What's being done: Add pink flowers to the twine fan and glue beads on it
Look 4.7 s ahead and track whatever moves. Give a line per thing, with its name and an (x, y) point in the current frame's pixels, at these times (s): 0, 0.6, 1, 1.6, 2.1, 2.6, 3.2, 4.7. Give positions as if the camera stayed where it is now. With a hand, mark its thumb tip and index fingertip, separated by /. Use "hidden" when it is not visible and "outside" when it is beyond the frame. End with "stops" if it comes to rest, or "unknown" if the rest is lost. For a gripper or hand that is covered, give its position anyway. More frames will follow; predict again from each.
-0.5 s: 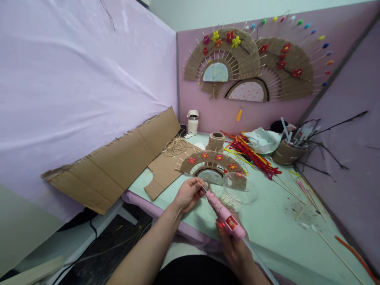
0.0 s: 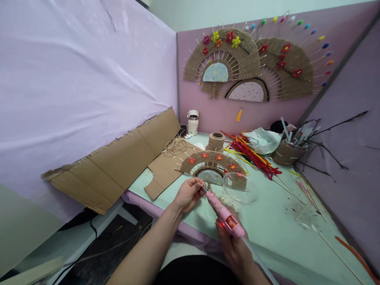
pink hot glue gun: (246, 219) (283, 223) (283, 164) (273, 157) (258, 154) (257, 156) stops
left hand: (201, 183)/(203, 186) (202, 177)/(201, 182) (215, 140)/(214, 142) (215, 141)/(214, 144) (215, 141)/(215, 144) (217, 144)/(216, 148) stops

